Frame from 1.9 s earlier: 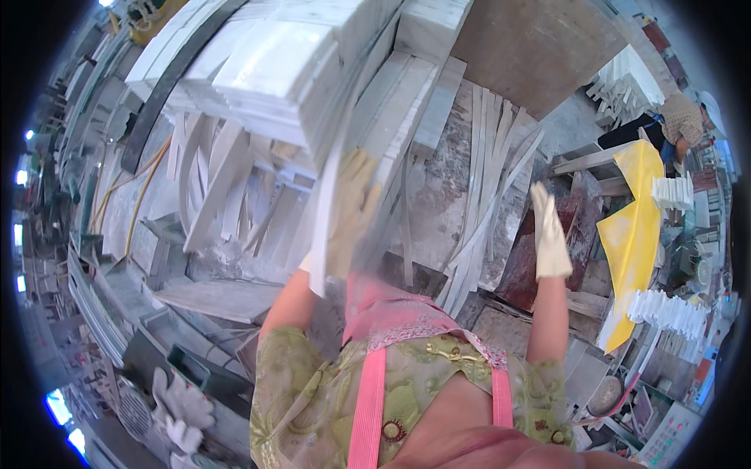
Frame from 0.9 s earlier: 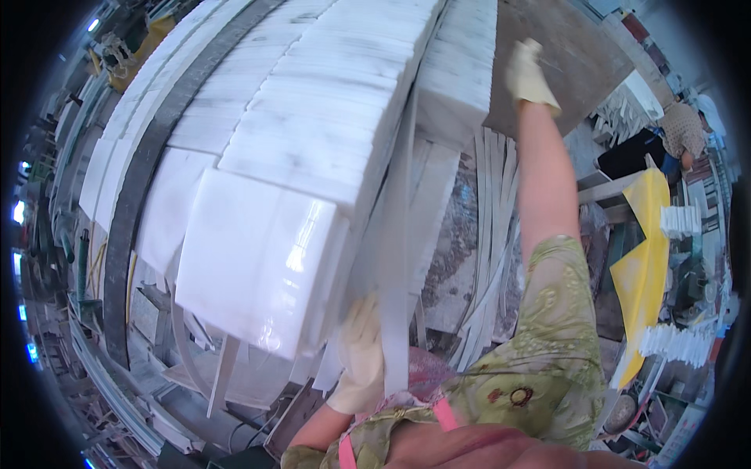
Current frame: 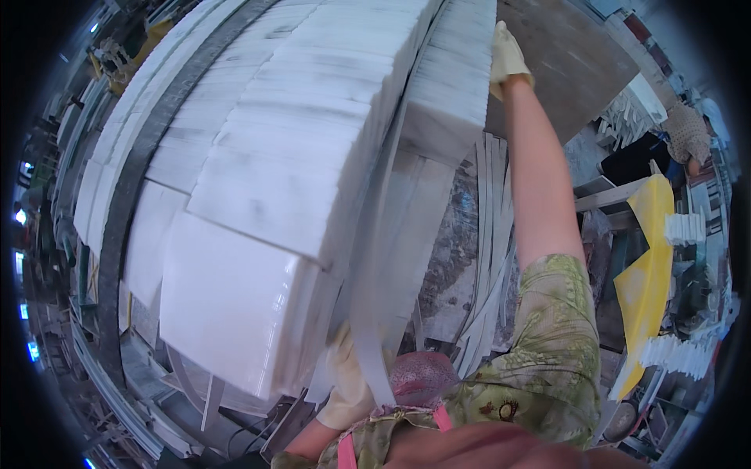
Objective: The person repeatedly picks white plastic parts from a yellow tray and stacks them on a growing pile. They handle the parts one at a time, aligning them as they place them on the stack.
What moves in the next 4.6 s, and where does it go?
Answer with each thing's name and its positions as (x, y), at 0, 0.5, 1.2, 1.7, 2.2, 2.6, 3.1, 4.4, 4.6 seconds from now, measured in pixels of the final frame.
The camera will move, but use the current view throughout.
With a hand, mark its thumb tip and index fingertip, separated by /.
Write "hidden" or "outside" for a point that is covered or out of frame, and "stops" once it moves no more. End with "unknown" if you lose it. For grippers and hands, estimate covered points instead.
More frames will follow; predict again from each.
left hand: (384, 353)/(381, 330) (390, 345)/(384, 315) (384, 331)/(382, 311) (49, 304)/(46, 256) (140, 91)/(131, 76) (159, 78)/(151, 73) (131, 96)/(138, 83) (193, 29)/(204, 3) (308, 123)/(326, 50)
right hand: (495, 23)/(482, 26) (422, 86)/(429, 54) (464, 327)/(465, 299) (389, 282)/(386, 248) (394, 289)/(400, 255) (389, 302)/(393, 264) (389, 301)/(393, 264) (381, 302)/(385, 271) (377, 304)/(377, 272)

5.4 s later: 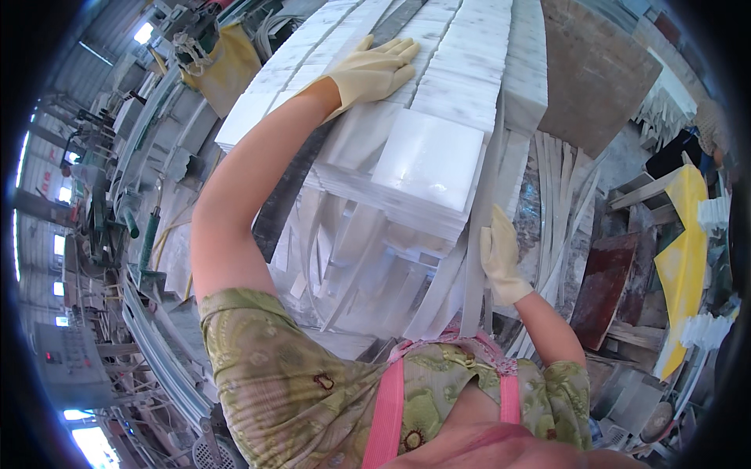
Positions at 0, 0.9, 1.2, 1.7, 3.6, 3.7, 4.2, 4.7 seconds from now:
left hand: (407, 69)/(414, 44) (485, 99)/(489, 65) (484, 98)/(486, 64) (321, 31)/(312, 23) (284, 52)/(276, 60) (285, 50)/(279, 61) (268, 70)/(269, 70) (268, 71)/(279, 67)
right hand: (484, 224)/(479, 211) (480, 224)/(477, 212) (480, 224)/(478, 211) (485, 224)/(485, 203) (489, 240)/(487, 218) (489, 242)/(490, 221) (491, 245)/(494, 224) (490, 249)/(492, 233)

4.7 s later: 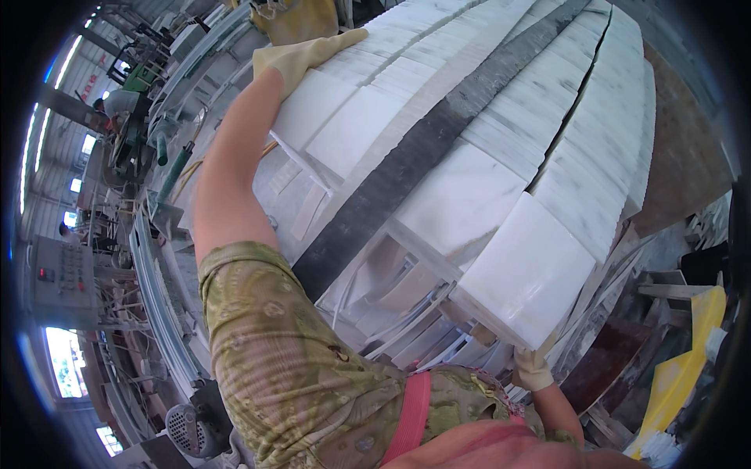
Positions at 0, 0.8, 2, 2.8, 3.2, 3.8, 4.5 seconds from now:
left hand: (349, 42)/(363, 41) (401, 13)/(390, 18) outside/(542, 468) outside outside outside unknown
right hand: (525, 322)/(532, 303) (523, 322)/(528, 303) (525, 449)/(525, 440) outside outside outside unknown

